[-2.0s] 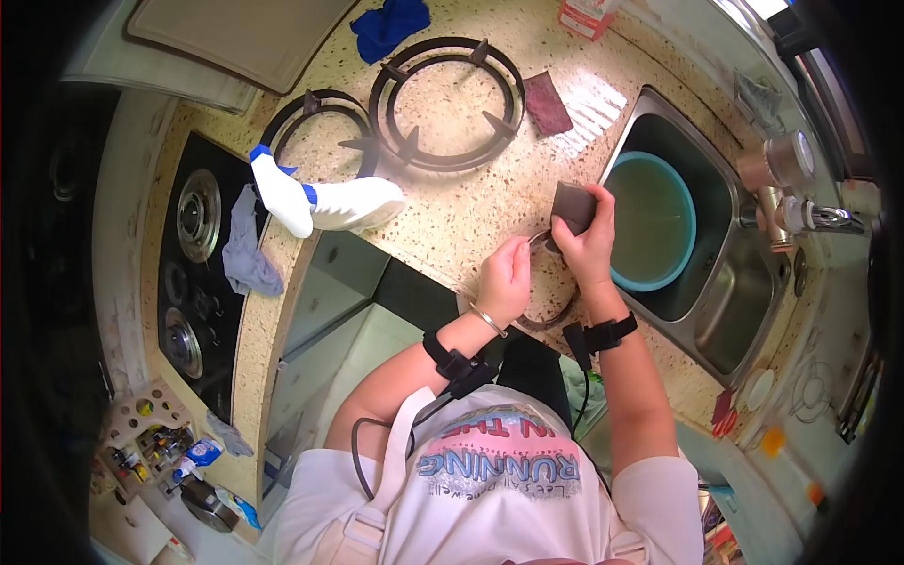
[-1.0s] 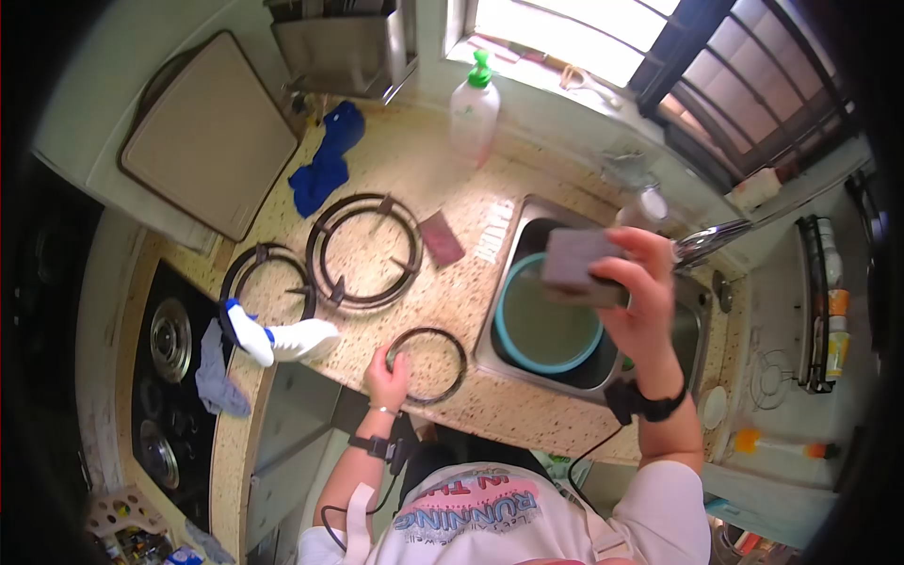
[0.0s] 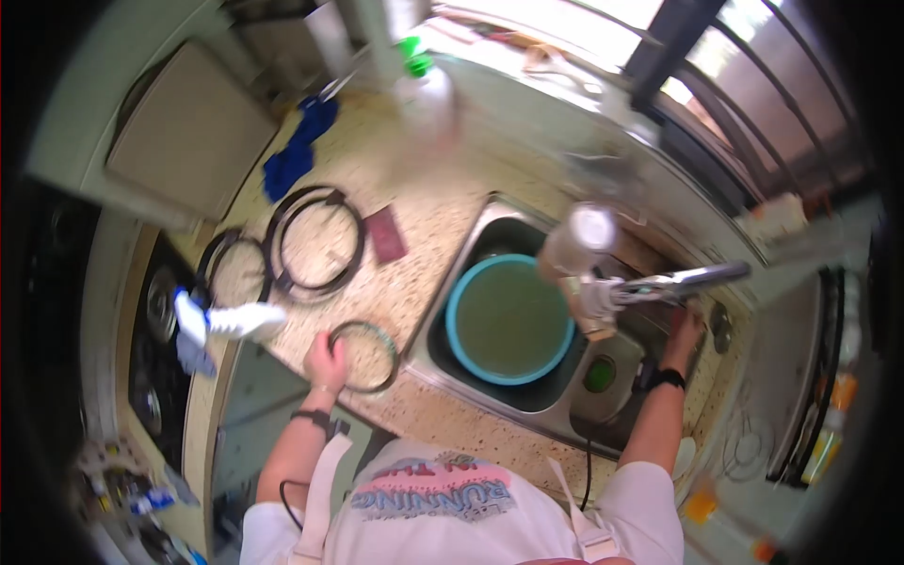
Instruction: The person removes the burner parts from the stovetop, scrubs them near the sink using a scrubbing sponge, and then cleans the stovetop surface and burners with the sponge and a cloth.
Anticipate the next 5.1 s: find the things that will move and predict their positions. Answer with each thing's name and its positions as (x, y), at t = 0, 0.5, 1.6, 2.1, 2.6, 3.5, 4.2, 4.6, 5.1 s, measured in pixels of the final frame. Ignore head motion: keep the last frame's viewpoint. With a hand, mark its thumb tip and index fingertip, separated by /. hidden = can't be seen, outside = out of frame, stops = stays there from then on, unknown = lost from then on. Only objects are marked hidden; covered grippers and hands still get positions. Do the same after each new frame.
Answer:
small metal burner ring: (363, 356) (361, 355) (359, 382) (351, 400) (366, 382) (379, 371) (369, 371) stops
maroon scouring pad: (384, 234) (384, 234) (362, 366) (348, 381) (390, 342) (389, 341) (392, 336) (370, 339) (402, 327)
left hand: (340, 341)/(332, 334) (330, 334)/(343, 341) (342, 379)/(372, 376) (344, 385)/(351, 403) (365, 413)/(351, 411) (373, 395)/(368, 394) (364, 390)/(353, 394) (362, 392)/(353, 398) (353, 365)/(343, 368)
right hand: (690, 307)/(696, 305) (444, 317)/(430, 305) (363, 381)/(366, 363) (350, 401)/(361, 384) (414, 318)/(394, 328) (385, 340)/(393, 342) (391, 316)/(399, 326) (368, 335)/(378, 340) (401, 308)/(409, 320)

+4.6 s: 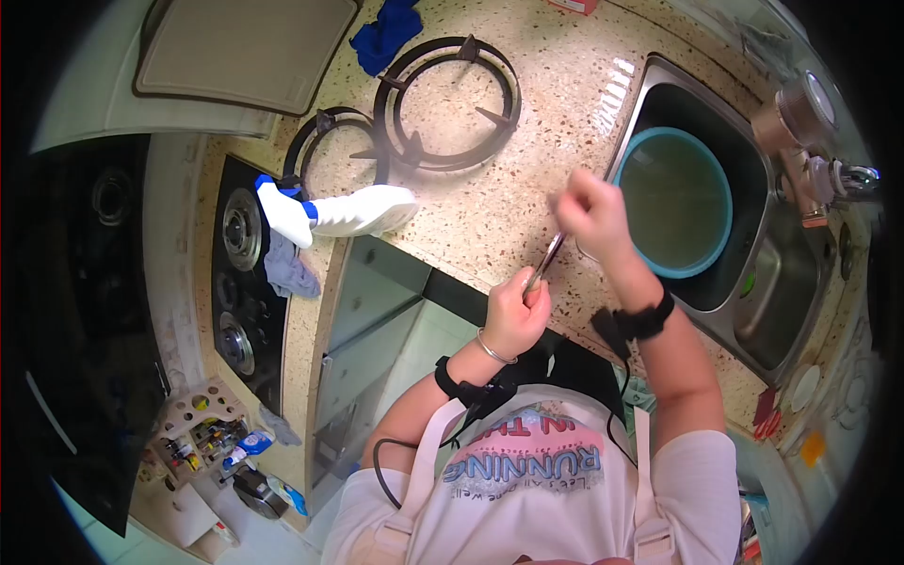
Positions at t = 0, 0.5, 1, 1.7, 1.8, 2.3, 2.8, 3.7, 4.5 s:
small metal burner ring: (547, 258) (537, 256) (527, 228) (532, 227) (532, 227) (521, 221) (511, 215) (506, 217) (449, 257)
maroon scouring pad: (559, 210) (582, 198) (581, 212) (594, 213) (577, 197) (560, 190) (571, 217) (545, 169) (394, 97)
white spray bottle with blue nozzle: (332, 213) (332, 213) (332, 213) (332, 213) (332, 213) (332, 213) (332, 213) (332, 213) (367, 184)
left hand: (545, 285)/(532, 295) (521, 251)/(506, 257) (568, 245)/(503, 175) (572, 263)/(520, 184) (571, 263)/(519, 182) unknown
right hand: (558, 205)/(572, 211) (583, 173)/(592, 189) (565, 233)/(581, 197) (580, 216)/(597, 201) (563, 192)/(577, 177) (555, 209)/(550, 169) (557, 207)/(567, 198) (534, 160)/(543, 152) (394, 82)/(403, 68)

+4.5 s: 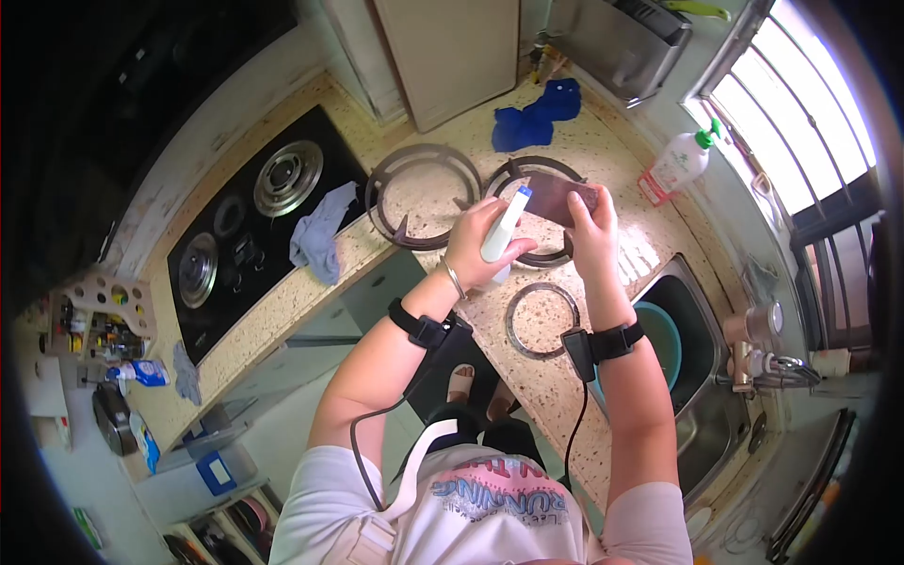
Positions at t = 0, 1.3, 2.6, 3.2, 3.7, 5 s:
maroon scouring pad: (558, 199) (571, 320) (578, 332) (575, 347) (580, 342) (582, 337)
left hand: (535, 247)/(515, 225) (557, 353)/(543, 286) unknown
right hand: (570, 193)/(575, 186) (580, 348)/(570, 325) (587, 351)/(574, 330) (569, 364)/(581, 341) (571, 335)/(583, 331) (576, 334)/(582, 331)

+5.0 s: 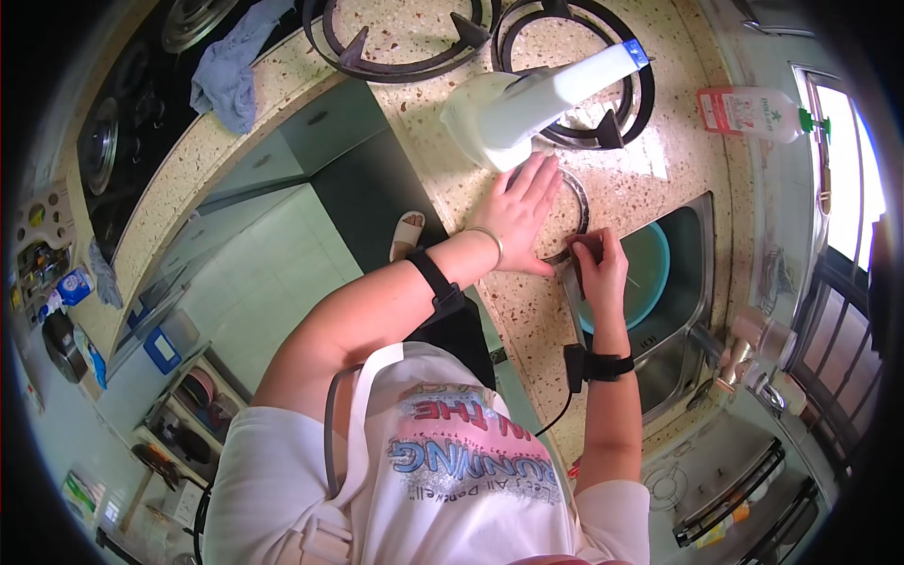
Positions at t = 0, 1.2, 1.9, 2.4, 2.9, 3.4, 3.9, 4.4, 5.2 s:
maroon scouring pad: (586, 251) (591, 244) (595, 234) (596, 229) (586, 207) (595, 235) (581, 266) (591, 229) (593, 227)
right hand: (578, 245)/(587, 244) (583, 221)/(597, 227) (586, 212)/(600, 215) (581, 210)/(594, 212) (575, 188)/(588, 191) (591, 211)/(603, 219) (577, 240)/(588, 252) (588, 201)/(602, 213) (590, 200)/(602, 208)

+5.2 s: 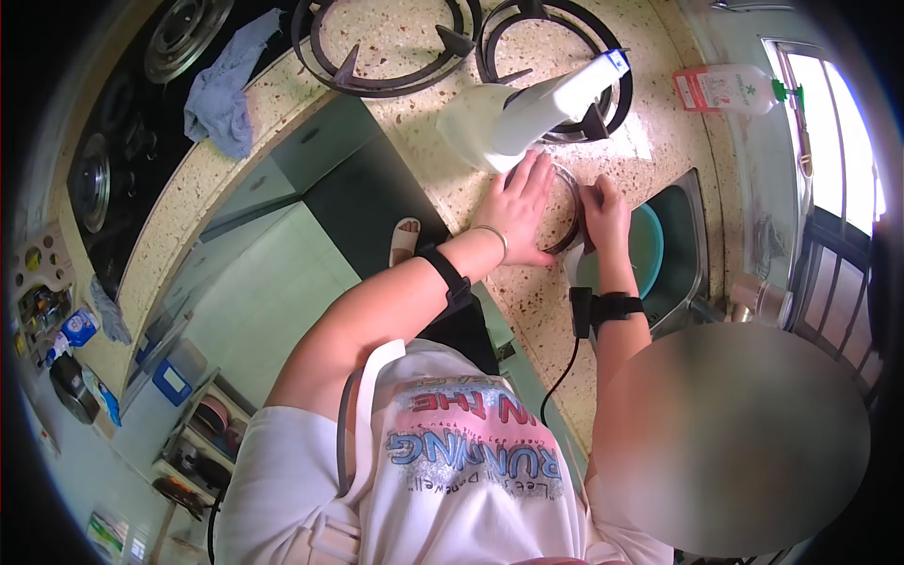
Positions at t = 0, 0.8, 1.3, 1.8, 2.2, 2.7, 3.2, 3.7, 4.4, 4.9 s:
small metal burner ring: (537, 212) (536, 210) (537, 214) (539, 212) (541, 213) (544, 214) (560, 209) stops
maroon scouring pad: (588, 215) (577, 202) (576, 195) (575, 254) (575, 253) (609, 247) (607, 289) (581, 262) (605, 214) (593, 186)
right hand: (582, 190)/(594, 196) (564, 179)/(579, 184) (563, 175)/(579, 178) (573, 236)/(584, 242) (574, 228)/(587, 235) (622, 212)/(621, 209) (619, 268)/(623, 261) (593, 234)/(603, 246) (593, 202)/(604, 198) (580, 172)/(588, 167)

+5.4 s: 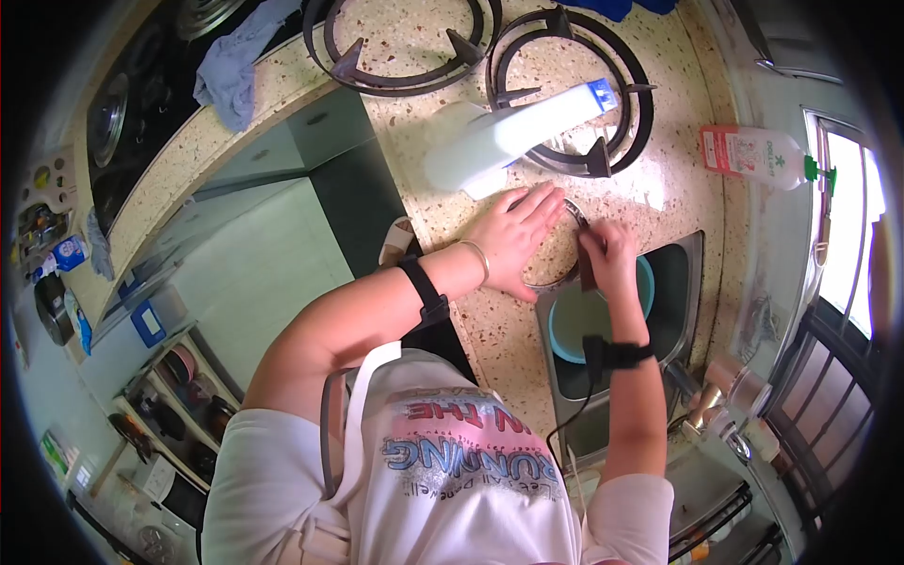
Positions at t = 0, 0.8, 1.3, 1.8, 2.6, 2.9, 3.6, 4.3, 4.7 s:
maroon scouring pad: (588, 258) (588, 279) (594, 247) (585, 247) (564, 294) (578, 283) (571, 254) (574, 281) (577, 277)
right hand: (582, 237)/(593, 237) (587, 253)/(596, 259) (587, 222)/(598, 224) (580, 221)/(592, 222) (560, 267)/(574, 266) (574, 264)/(587, 266) (569, 224)/(580, 229) (578, 244)/(589, 251) (577, 241)/(589, 248)

